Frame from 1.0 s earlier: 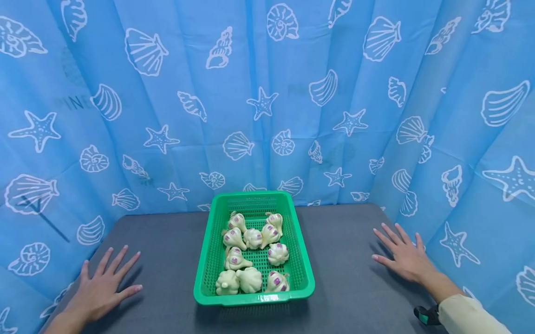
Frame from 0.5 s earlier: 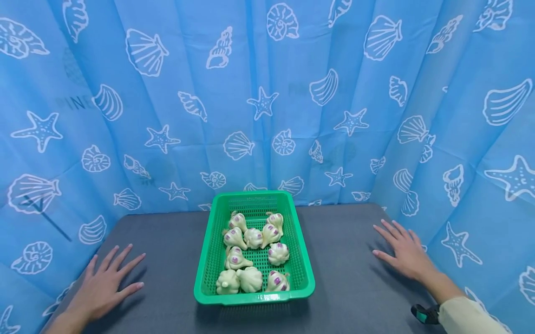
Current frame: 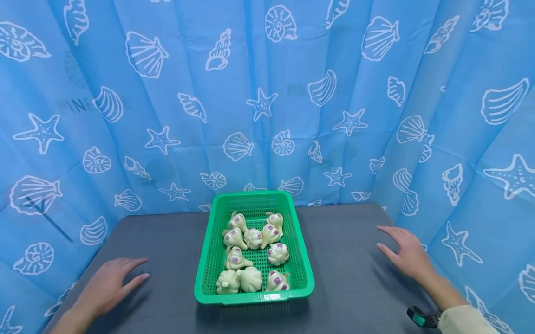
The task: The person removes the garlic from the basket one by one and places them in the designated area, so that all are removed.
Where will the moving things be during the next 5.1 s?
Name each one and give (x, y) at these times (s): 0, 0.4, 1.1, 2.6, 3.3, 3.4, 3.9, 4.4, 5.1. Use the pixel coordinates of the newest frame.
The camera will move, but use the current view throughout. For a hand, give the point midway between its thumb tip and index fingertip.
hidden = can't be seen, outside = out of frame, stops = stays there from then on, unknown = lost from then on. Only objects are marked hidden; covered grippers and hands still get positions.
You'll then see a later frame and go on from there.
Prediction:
left hand: (155, 271) (164, 265) (183, 258) (207, 246) (212, 248) stops
right hand: (383, 237) (375, 233) (356, 224) (289, 186) (265, 193) (262, 196) (251, 212) (249, 230) (253, 238)

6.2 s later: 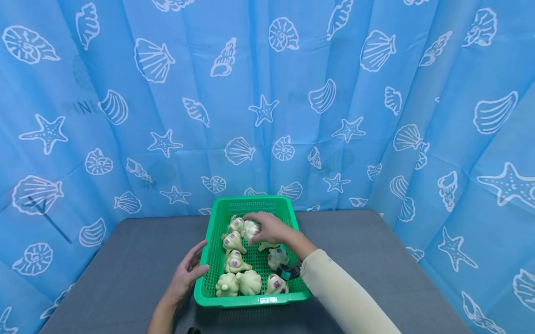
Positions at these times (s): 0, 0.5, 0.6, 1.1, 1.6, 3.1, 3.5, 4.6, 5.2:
white garlic bulb: (252, 230) (263, 229) (267, 227) (287, 220) (303, 216) (311, 221) (309, 221) stops
right hand: (250, 231) (263, 229) (267, 228) (288, 220) (304, 214) (315, 220) (314, 222) (316, 219) (317, 215)

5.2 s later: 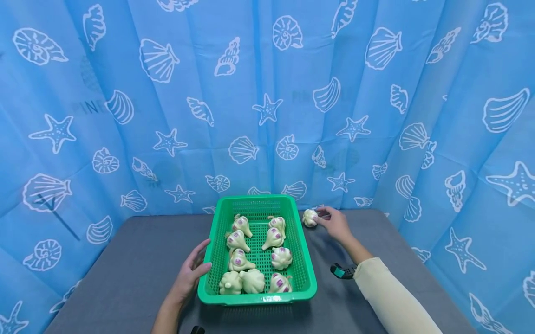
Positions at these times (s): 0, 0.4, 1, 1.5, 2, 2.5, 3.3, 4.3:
right hand: (321, 214) (316, 210) (301, 198) (279, 192) (268, 208) (271, 222) (269, 238) (267, 231)

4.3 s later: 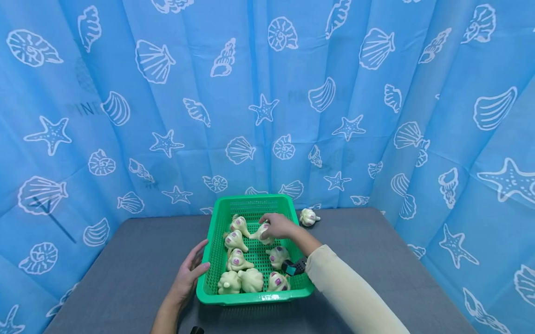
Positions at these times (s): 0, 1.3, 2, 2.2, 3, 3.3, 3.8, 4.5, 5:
white garlic bulb: (265, 233) (292, 223) (314, 228) (318, 231) (335, 234) (337, 230) (338, 225) (336, 222) (336, 220)
right hand: (265, 231) (295, 222) (317, 227) (322, 230) (338, 232) (341, 229) (344, 222) stops

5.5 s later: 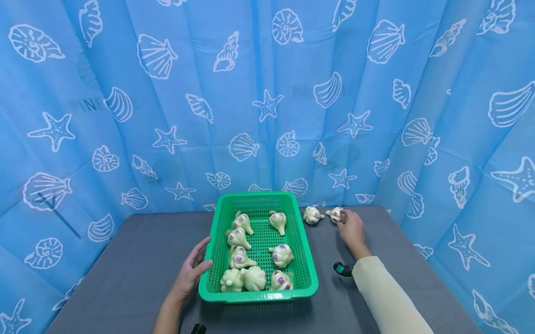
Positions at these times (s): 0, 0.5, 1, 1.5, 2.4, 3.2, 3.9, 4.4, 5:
right hand: (345, 218) (346, 216) (344, 214) (325, 204) (277, 224) (268, 245) (268, 264) (273, 268) (274, 256)

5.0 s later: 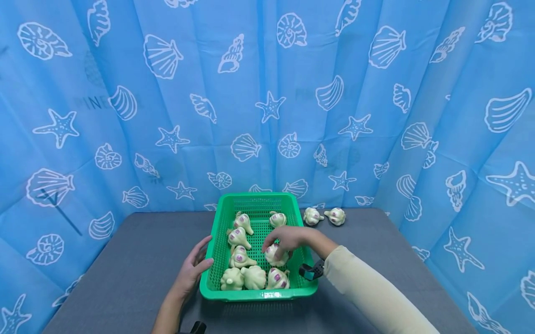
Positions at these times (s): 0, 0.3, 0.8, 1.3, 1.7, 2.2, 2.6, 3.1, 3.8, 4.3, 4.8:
white garlic bulb: (277, 254) (279, 247) (283, 234) (294, 223) (305, 219) (321, 223) (333, 231) (345, 235) (355, 232) (358, 226) (357, 225)
right hand: (274, 255) (276, 248) (281, 233) (294, 220) (307, 214) (324, 218) (336, 225) (350, 232) (361, 231) (365, 225) (368, 225)

